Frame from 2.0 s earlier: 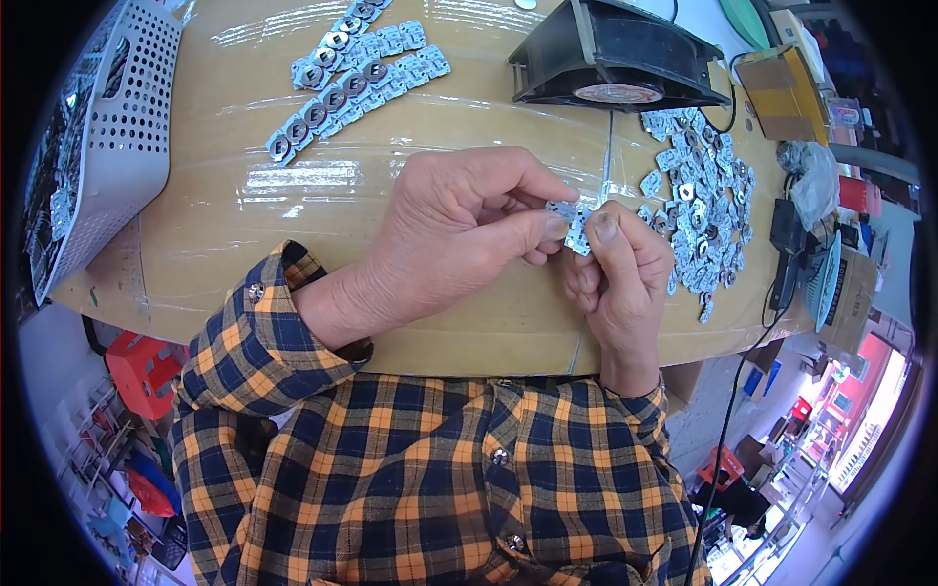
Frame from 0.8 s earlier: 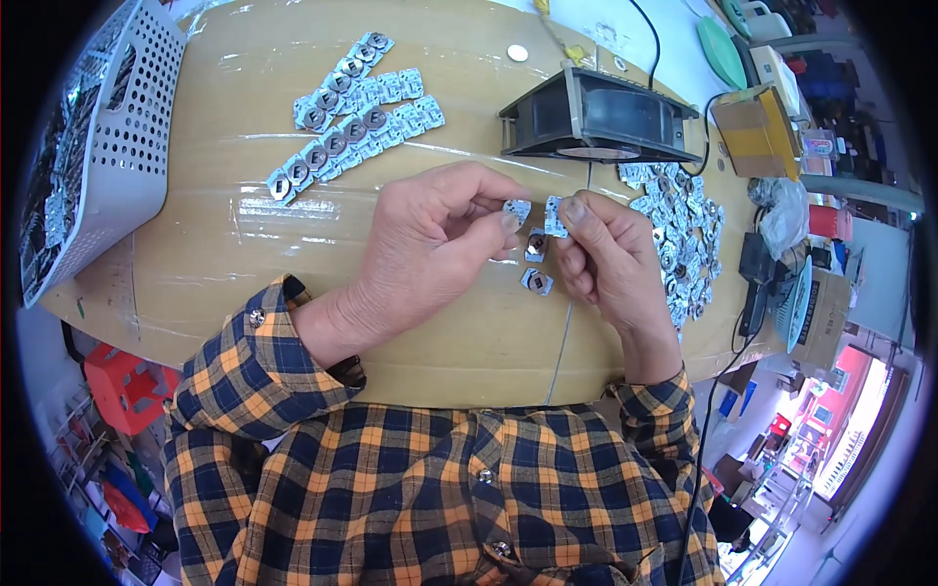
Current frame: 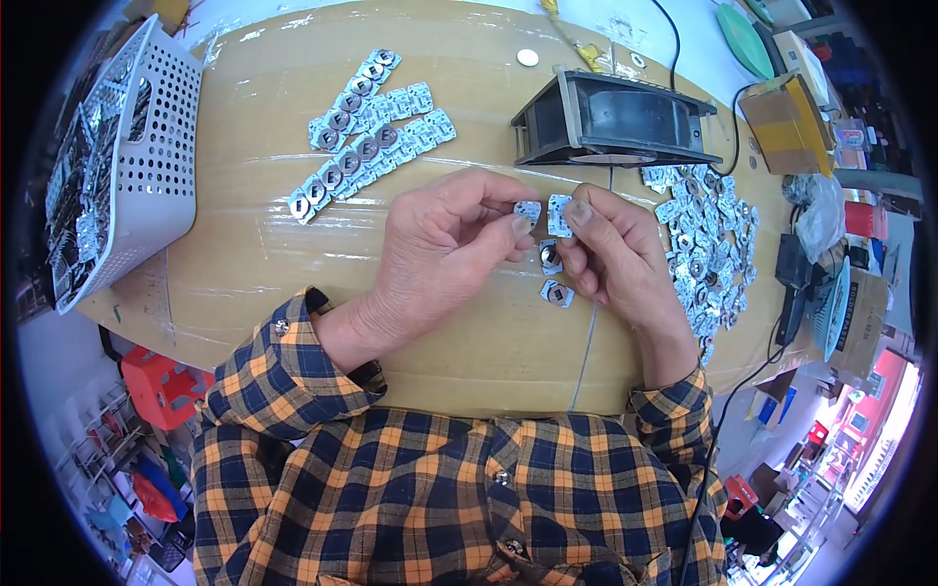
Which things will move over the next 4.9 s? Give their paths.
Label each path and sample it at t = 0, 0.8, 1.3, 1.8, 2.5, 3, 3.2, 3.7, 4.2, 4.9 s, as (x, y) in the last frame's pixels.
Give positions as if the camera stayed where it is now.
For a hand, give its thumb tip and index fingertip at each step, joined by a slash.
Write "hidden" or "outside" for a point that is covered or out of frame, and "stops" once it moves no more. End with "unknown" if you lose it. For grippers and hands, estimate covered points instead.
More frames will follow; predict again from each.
circuit board strip with round battery holders: (342, 170) (342, 170) (342, 170) (342, 170) (342, 170) (342, 170) (342, 170) (342, 170) (364, 156) (398, 163)
small circuit board: (560, 215) (560, 201) (563, 223) (568, 226) (551, 266) hidden hidden hidden hidden hidden
small circuit board: (526, 214) (517, 206) (538, 231) (544, 235) (544, 234) (555, 248) (555, 234) (567, 277) hidden hidden
silver coin cell battery: hidden hidden hidden hidden (579, 236) (596, 223) (602, 218) (617, 205) (530, 268) (559, 239)
left hand: (518, 225)/(533, 200) (511, 214)/(525, 190) (526, 235)/(543, 217) (529, 243)/(547, 221) (537, 241)/(547, 212) (541, 243)/(555, 230) (542, 237)/(550, 221) (554, 285)/(538, 264) (364, 171)/(346, 151) (396, 181)/(389, 153)
right hand: (572, 200)/(573, 241) (575, 192)/(566, 231) (577, 204)/(572, 247) (582, 208)/(573, 246) (581, 245)/(583, 251) (575, 230)/(573, 276) (576, 220)/(575, 265) (619, 201)/(609, 240) (542, 271)/(553, 285) (566, 243)/(567, 264)

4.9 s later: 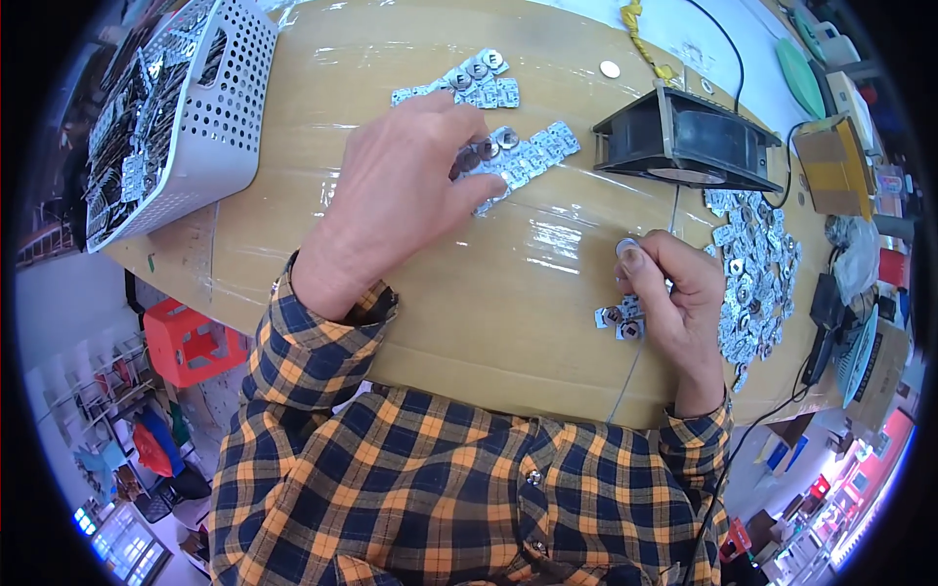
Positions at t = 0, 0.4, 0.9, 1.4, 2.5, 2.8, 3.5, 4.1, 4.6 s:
circuit board strip with round battery holders: (481, 151) (537, 208) (567, 270) (579, 277) (612, 238) (612, 220) (583, 248) (595, 276) (611, 235)
small circuit board: hidden hidden hidden (638, 264) (638, 237) (631, 249) (551, 319) stops
small circuit board: hidden hidden hidden hidden hidden hidden hidden (641, 267) (645, 230)
left hand: (475, 168)/(471, 140) (526, 197)/(518, 207) (581, 282)/(569, 278) (621, 265)/(607, 267) (586, 238)/(607, 225) (591, 222)/(606, 208) (587, 257)/(601, 240) (623, 268)/(612, 263) (596, 234)/(614, 222)
right hand: (633, 253)/(629, 273) (643, 254)/(630, 277) (623, 274)/(617, 298) (646, 244)/(630, 284) (649, 220)/(640, 263) (645, 232)/(634, 263) (638, 254)/(635, 275) (648, 252)/(637, 288) (659, 217)/(650, 256)

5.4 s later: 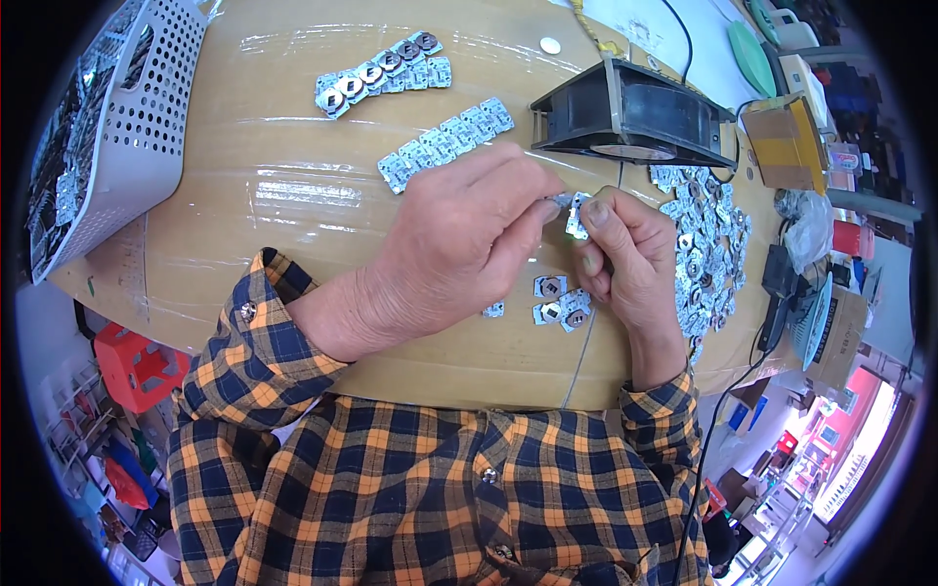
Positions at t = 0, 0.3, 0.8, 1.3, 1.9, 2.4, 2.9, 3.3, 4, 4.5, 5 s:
circuit board strip with round battery holders: (557, 201) (559, 218) (539, 223) (527, 224) (547, 210) (562, 215) (552, 220) (528, 217) (541, 231) (545, 216) (546, 210)
small circuit board: (579, 215) (578, 219) (530, 272) stops
small circuit board: hidden hidden hidden hidden (578, 219) (577, 222) (576, 221) (543, 266) stops
left hand: (536, 205)/(557, 189) (532, 222)/(556, 208) (527, 222)/(553, 218) (557, 227)/(556, 215) (543, 219)/(563, 200) (538, 220)/(563, 202) (540, 226)/(558, 211) (532, 224)/(552, 211) (557, 231)/(563, 214) (562, 222)/(565, 221) (545, 224)/(560, 204)
right hand: (591, 202)/(588, 244) (593, 199)/(593, 243) (588, 229)/(583, 251) (566, 243)/(563, 251) (591, 207)/(578, 246) (589, 209)/(585, 252) (587, 208)/(584, 247) (571, 250)/(566, 253) (573, 243)/(573, 258) (607, 211)/(591, 249) (598, 213)/(593, 252)

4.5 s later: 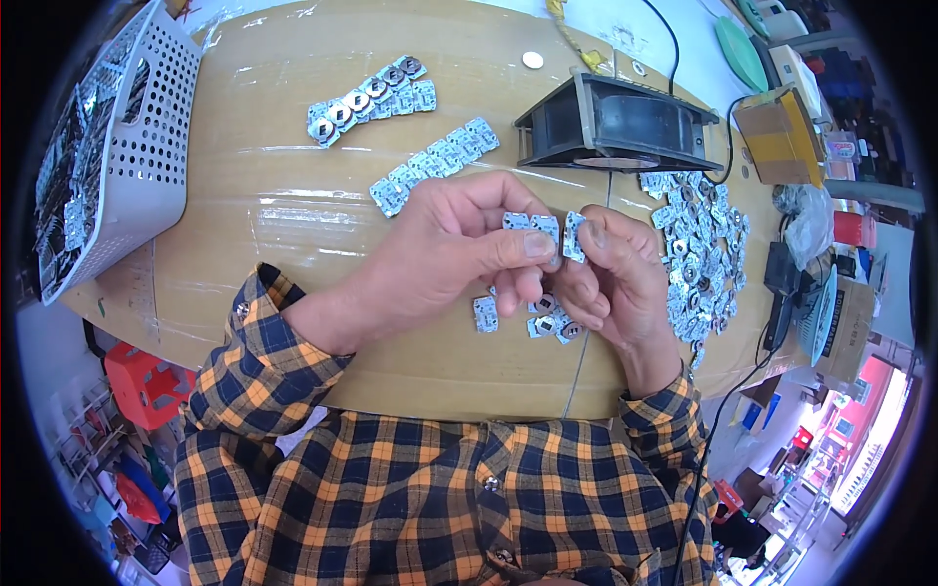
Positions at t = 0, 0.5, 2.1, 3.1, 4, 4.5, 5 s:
circuit board strip with round battery holders: (531, 231) (532, 226) (516, 215) (519, 221) (509, 206) (517, 216) (526, 213)
small circuit board: (575, 236) (572, 232) (553, 222) (555, 216) (559, 221) (557, 225) (539, 258)
left hand: (546, 237)/(551, 236) (532, 239)/(545, 218) (503, 226)/(522, 205) (516, 239)/(522, 210) (504, 219)/(518, 192) (512, 224)/(528, 204) (522, 223)/(542, 202)
right hand: (593, 223)/(580, 261) (585, 224)/(583, 263) (560, 220)/(552, 250) (564, 209)/(559, 241) (562, 213)/(565, 245) (564, 211)/(563, 248) (564, 237)/(560, 265)

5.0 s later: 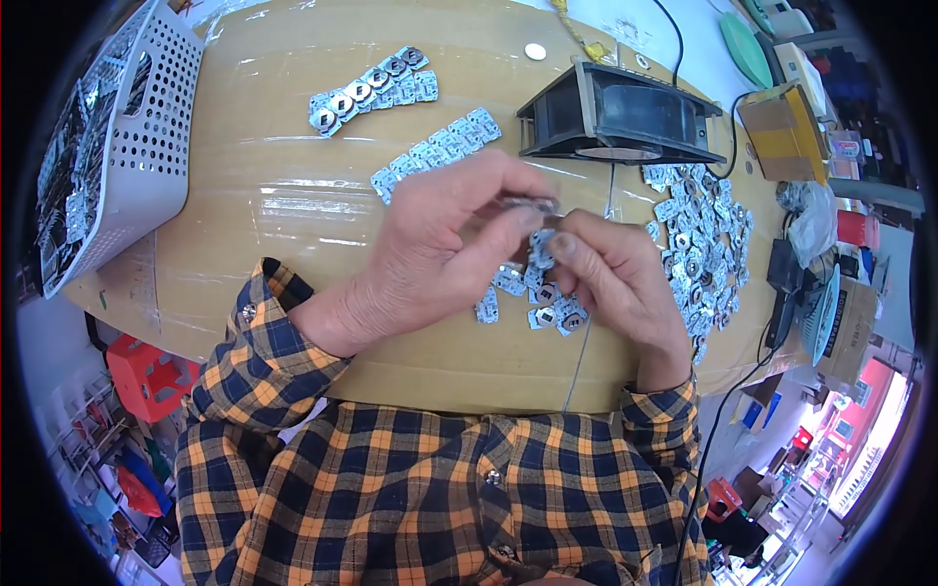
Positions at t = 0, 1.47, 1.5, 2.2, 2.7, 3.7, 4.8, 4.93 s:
circuit board strip with round battery holders: (528, 204) (546, 229) (546, 232) (542, 216) (546, 219) (548, 211) (563, 234) (563, 228)
small circuit board: (541, 249) (533, 350) stops
small circuit board: hidden hidden hidden (562, 225) (567, 219) (558, 246) hidden hidden
left hand: (524, 214)/(544, 193) (537, 227)/(546, 221) (538, 228)/(547, 222) (524, 222)/(537, 207) (524, 220)/(540, 209) (534, 218)/(544, 198) (547, 218)/(552, 221) (548, 215)/(552, 216)
right hand: (566, 228)/(562, 256) (571, 230)/(570, 256) (575, 230)/(574, 261) (576, 209)/(575, 253) (579, 200)/(573, 248) (576, 217)/(567, 248) (584, 209)/(572, 260) (587, 203)/(574, 252)

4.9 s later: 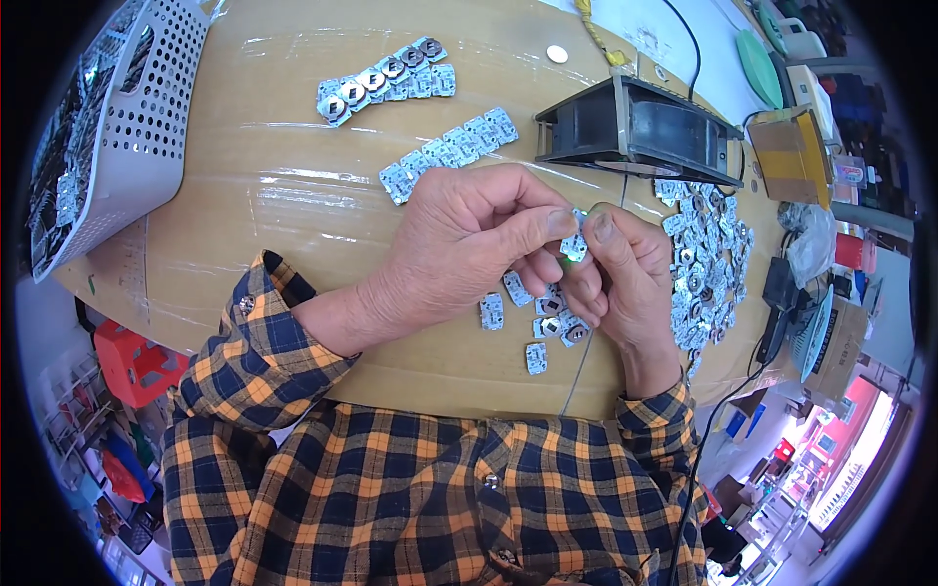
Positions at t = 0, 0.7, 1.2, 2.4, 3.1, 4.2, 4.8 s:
pale blue circuit board strip: (448, 151) (448, 151) (490, 168) (510, 285) (552, 228) (520, 210) (535, 275)
small circuit board: hidden hidden hidden (594, 260) (573, 233) (547, 236) hidden
silver coin cell battery: hidden (619, 212) (593, 214) hidden hidden hidden hidden
left hand: (562, 225)/(565, 225) (552, 301)/(556, 270) (470, 176)/(460, 156) (563, 264)/(558, 267) (528, 233)/(548, 218) (519, 198)/(539, 187) (552, 250)/(550, 240)
right hand: (601, 214)/(583, 263) (631, 198)/(612, 241) (603, 213)/(582, 240) (610, 232)/(596, 287) (590, 219)/(583, 262) (566, 255)/(568, 280) (591, 238)/(578, 278)

